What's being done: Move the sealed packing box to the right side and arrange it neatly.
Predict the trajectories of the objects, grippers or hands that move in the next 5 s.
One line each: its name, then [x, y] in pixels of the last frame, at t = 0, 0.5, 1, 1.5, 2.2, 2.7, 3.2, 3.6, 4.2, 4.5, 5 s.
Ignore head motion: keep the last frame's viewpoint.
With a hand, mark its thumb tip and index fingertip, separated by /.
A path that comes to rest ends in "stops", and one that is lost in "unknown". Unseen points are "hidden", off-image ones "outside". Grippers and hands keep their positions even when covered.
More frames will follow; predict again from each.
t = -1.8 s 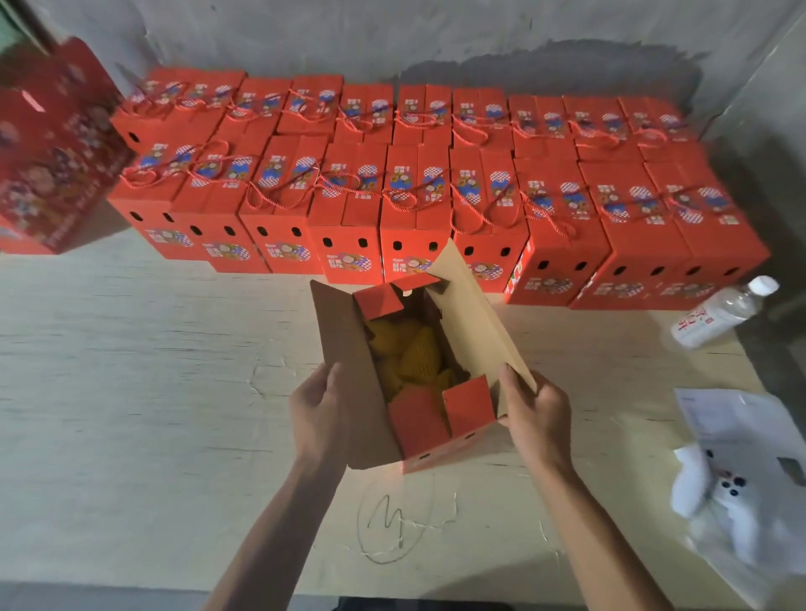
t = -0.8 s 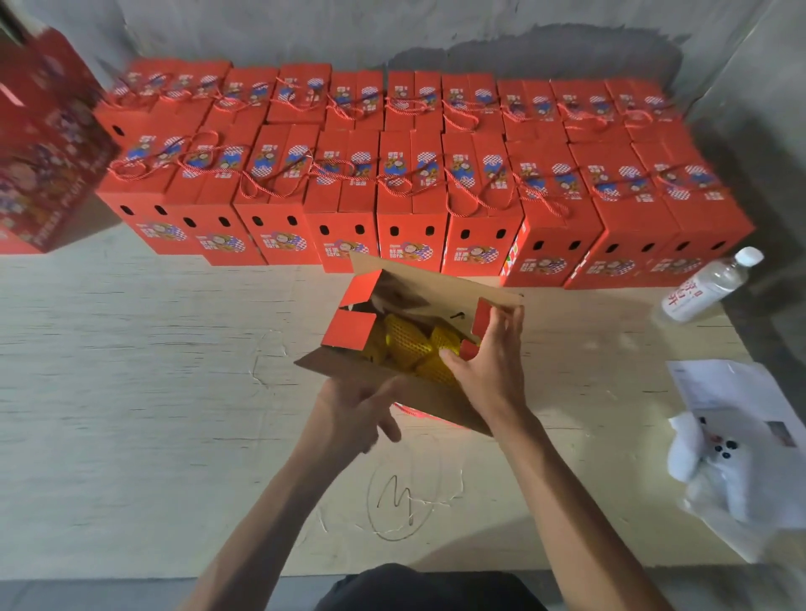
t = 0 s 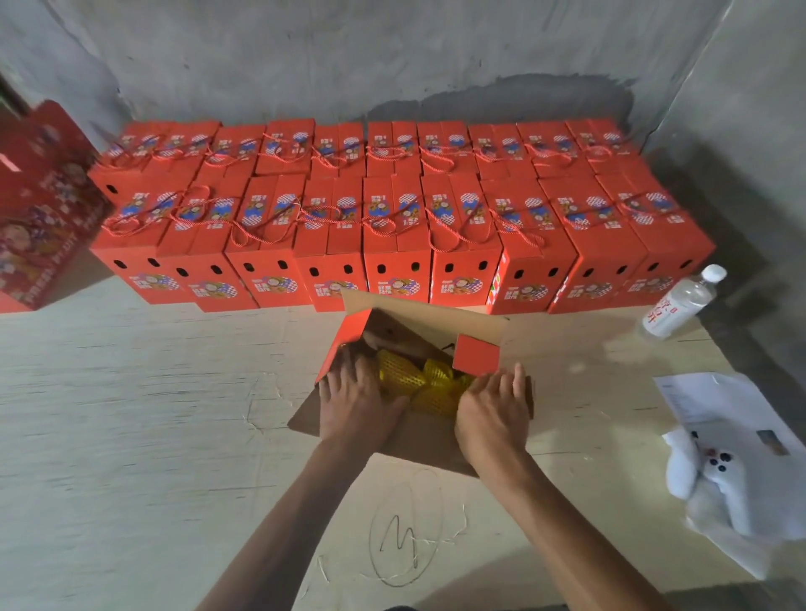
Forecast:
red cardboard fruit gift box: [419, 382] [415, 386] [404, 374] [402, 377] [405, 381] [403, 381] [402, 381] [400, 381] [398, 384] [390, 384] [389, 389]
left hand: [411, 392]/[361, 349] [370, 357]/[348, 319] [337, 358]/[324, 333] [340, 346]/[292, 318] [383, 376]/[341, 356] [369, 367]/[333, 354] [370, 365]/[336, 345] [370, 367]/[334, 346] [371, 367]/[331, 341] [335, 372]/[297, 360] [335, 371]/[346, 377]
right hand: [471, 411]/[491, 375] [480, 393]/[483, 340] [444, 346]/[449, 311] [448, 340]/[467, 301] [433, 371]/[463, 308] [438, 355]/[466, 307] [439, 339]/[477, 325] [474, 274]/[474, 300] [447, 344]/[440, 317] [447, 342]/[439, 316] [442, 351]/[441, 323]

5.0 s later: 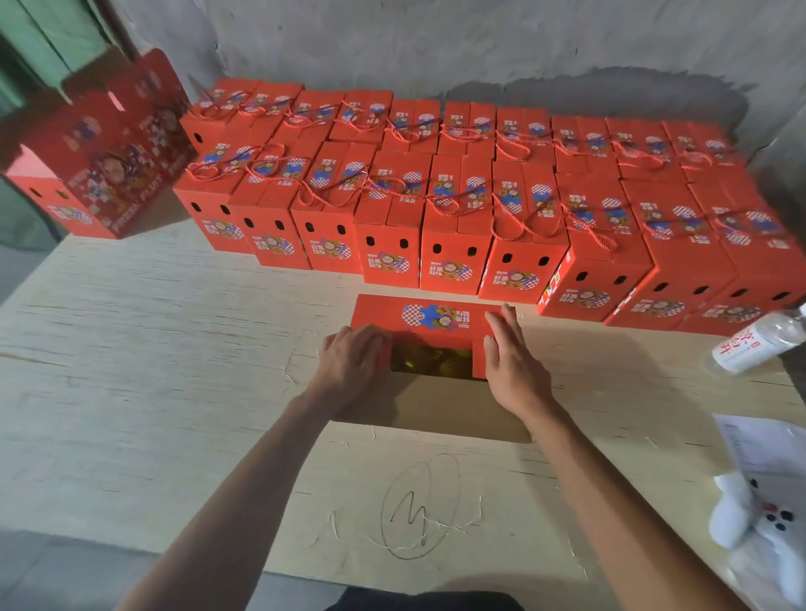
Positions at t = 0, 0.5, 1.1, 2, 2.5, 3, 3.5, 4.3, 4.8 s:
left hand: [378, 336]/[388, 345] [328, 360]/[370, 348] [357, 309]/[357, 305] [410, 331]/[406, 327] [416, 322]/[393, 310] [393, 318]/[376, 325] [398, 323]/[386, 320] [398, 317]/[380, 298] [407, 326]/[404, 327]
right hand: [488, 338]/[491, 310] [528, 380]/[501, 355] [496, 338]/[516, 344] [490, 335]/[491, 333] [486, 337]/[482, 326] [499, 329]/[507, 322] [496, 334]/[504, 337] [494, 325]/[498, 337] [441, 331]/[448, 325]

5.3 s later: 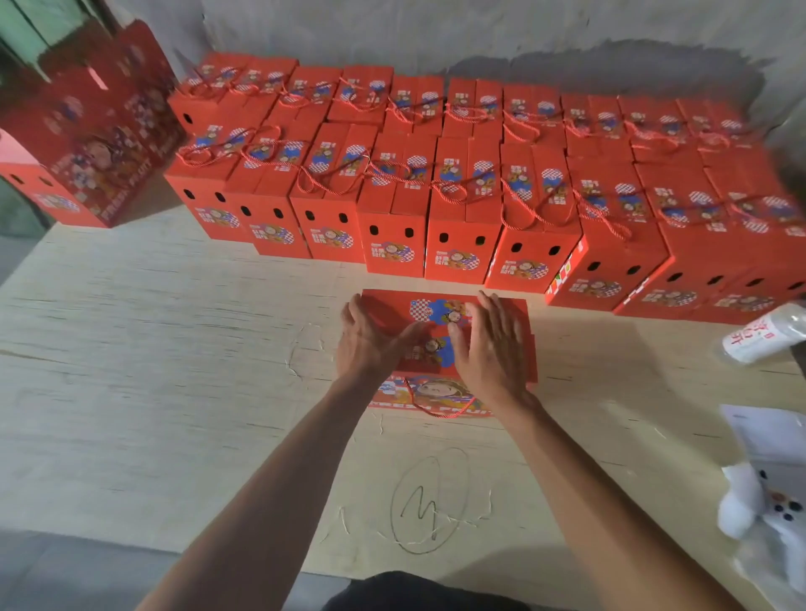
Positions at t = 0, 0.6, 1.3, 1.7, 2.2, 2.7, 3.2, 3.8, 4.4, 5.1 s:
red cardboard fruit gift box: [441, 350] [443, 353] [375, 361] [373, 358] [361, 359] [335, 372] [207, 385] [97, 297] [112, 215] [184, 162]
left hand: [425, 323]/[363, 302] [410, 313]/[376, 311] [343, 247]/[321, 259] [359, 291]/[324, 308] [344, 336]/[315, 364] [275, 270]/[293, 302] [93, 263]/[128, 286] outside/[3, 208] [67, 172]/[47, 147] unknown
right hand: [454, 324]/[471, 307] [473, 291]/[513, 305] [418, 350]/[424, 349] [410, 332]/[403, 363] [351, 345]/[359, 353] [271, 309]/[270, 350] [107, 266]/[83, 294] outside [3, 102]/[25, 125] [92, 88]/[109, 99]

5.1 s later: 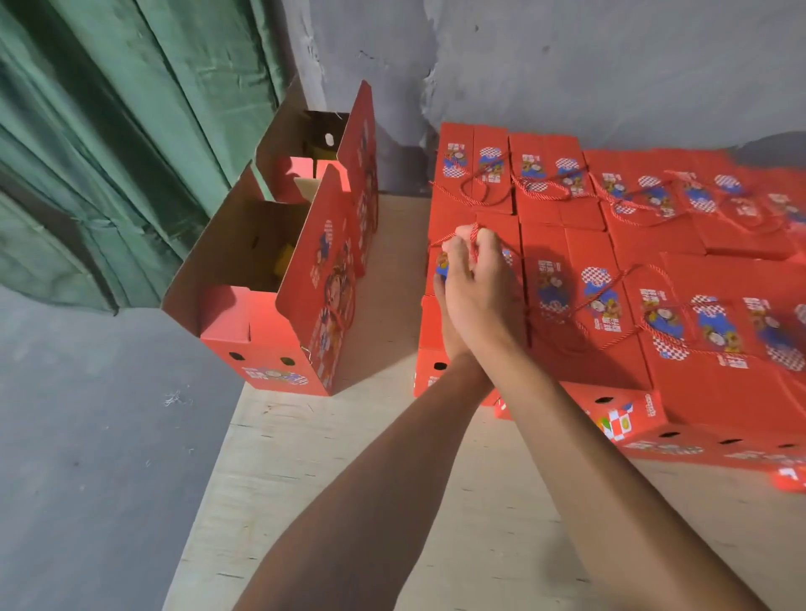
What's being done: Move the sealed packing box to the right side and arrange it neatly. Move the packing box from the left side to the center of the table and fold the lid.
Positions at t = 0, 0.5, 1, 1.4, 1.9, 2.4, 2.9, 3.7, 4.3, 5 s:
red cardboard fruit gift box: [271, 287] [271, 287] [301, 293] [304, 290] [329, 406] outside outside outside outside outside
right hand: [459, 241]/[463, 252] [404, 296]/[409, 320] [260, 256]/[304, 245] [313, 296]/[320, 288] [389, 478]/[381, 520] outside unknown

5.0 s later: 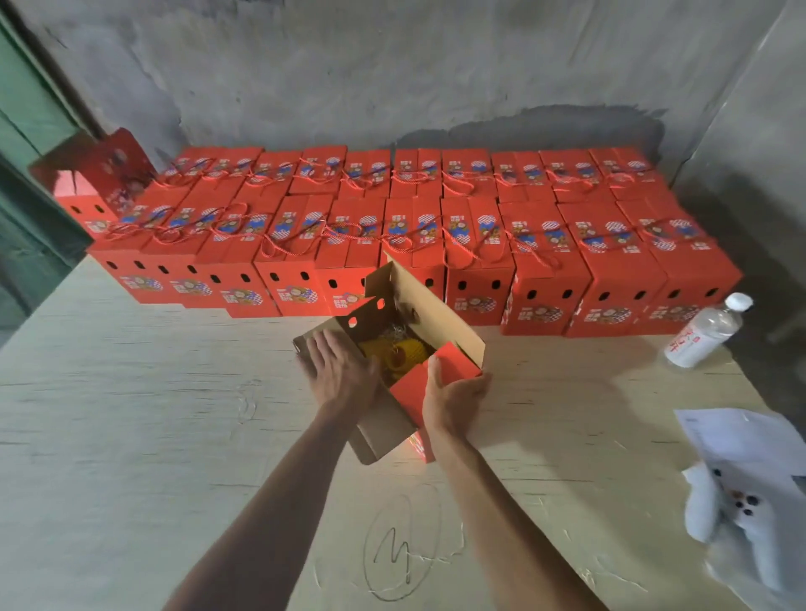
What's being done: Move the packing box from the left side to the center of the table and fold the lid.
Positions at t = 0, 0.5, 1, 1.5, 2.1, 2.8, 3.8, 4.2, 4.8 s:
red cardboard fruit gift box: [397, 363] [404, 361] [393, 367] [404, 364] [400, 363] [398, 362] [400, 376] [400, 376] [407, 376]
left hand: [370, 354]/[323, 331] [321, 351]/[317, 352] [296, 360]/[302, 370] [337, 360]/[330, 323] [337, 342]/[337, 337] [339, 334]/[331, 323] [373, 347]/[347, 323] [396, 353]/[372, 307] [394, 351]/[369, 316]
right hand: [434, 356]/[490, 372] [466, 334]/[487, 343] [420, 354]/[478, 317] [485, 342]/[473, 332] [463, 343]/[464, 358] [453, 366]/[461, 335] [427, 345]/[457, 319] [422, 346]/[458, 311] [424, 348]/[459, 318]

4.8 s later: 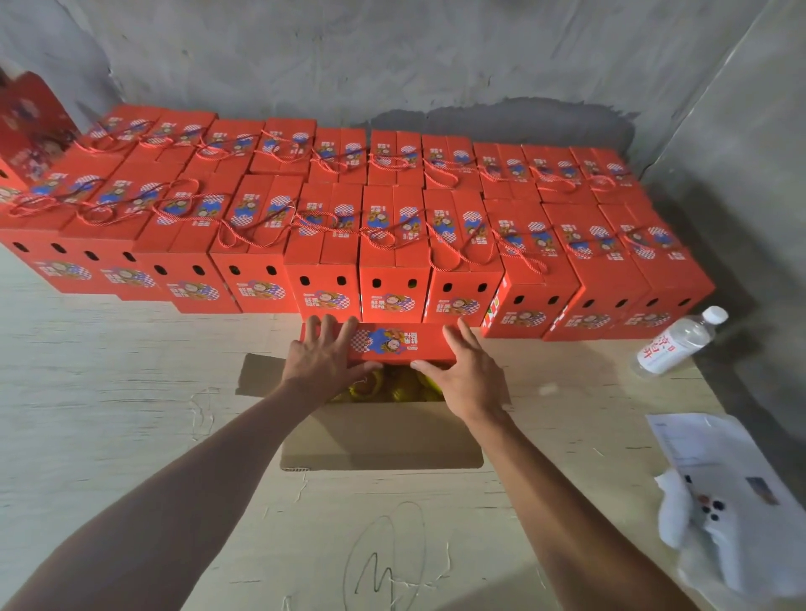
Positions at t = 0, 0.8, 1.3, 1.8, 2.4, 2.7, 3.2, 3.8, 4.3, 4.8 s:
red cardboard fruit gift box: [393, 391] [381, 393] [375, 394] [383, 398] [382, 393] [385, 398] [382, 388] stops
left hand: [380, 364]/[349, 322] [374, 364]/[349, 318] [301, 362]/[266, 331] [317, 389]/[329, 368] [260, 424]/[317, 381] [325, 444]/[333, 384] [340, 362]/[318, 342] [360, 355]/[351, 360] [360, 352]/[351, 363] [368, 349]/[311, 326]
right hand: [413, 361]/[449, 327] [432, 375]/[428, 343] [434, 373]/[427, 341] [434, 373]/[428, 341] [460, 397]/[442, 377] [485, 433]/[452, 396] [431, 376]/[448, 338] [423, 351]/[430, 359] [427, 349]/[431, 356] [417, 347]/[428, 330]

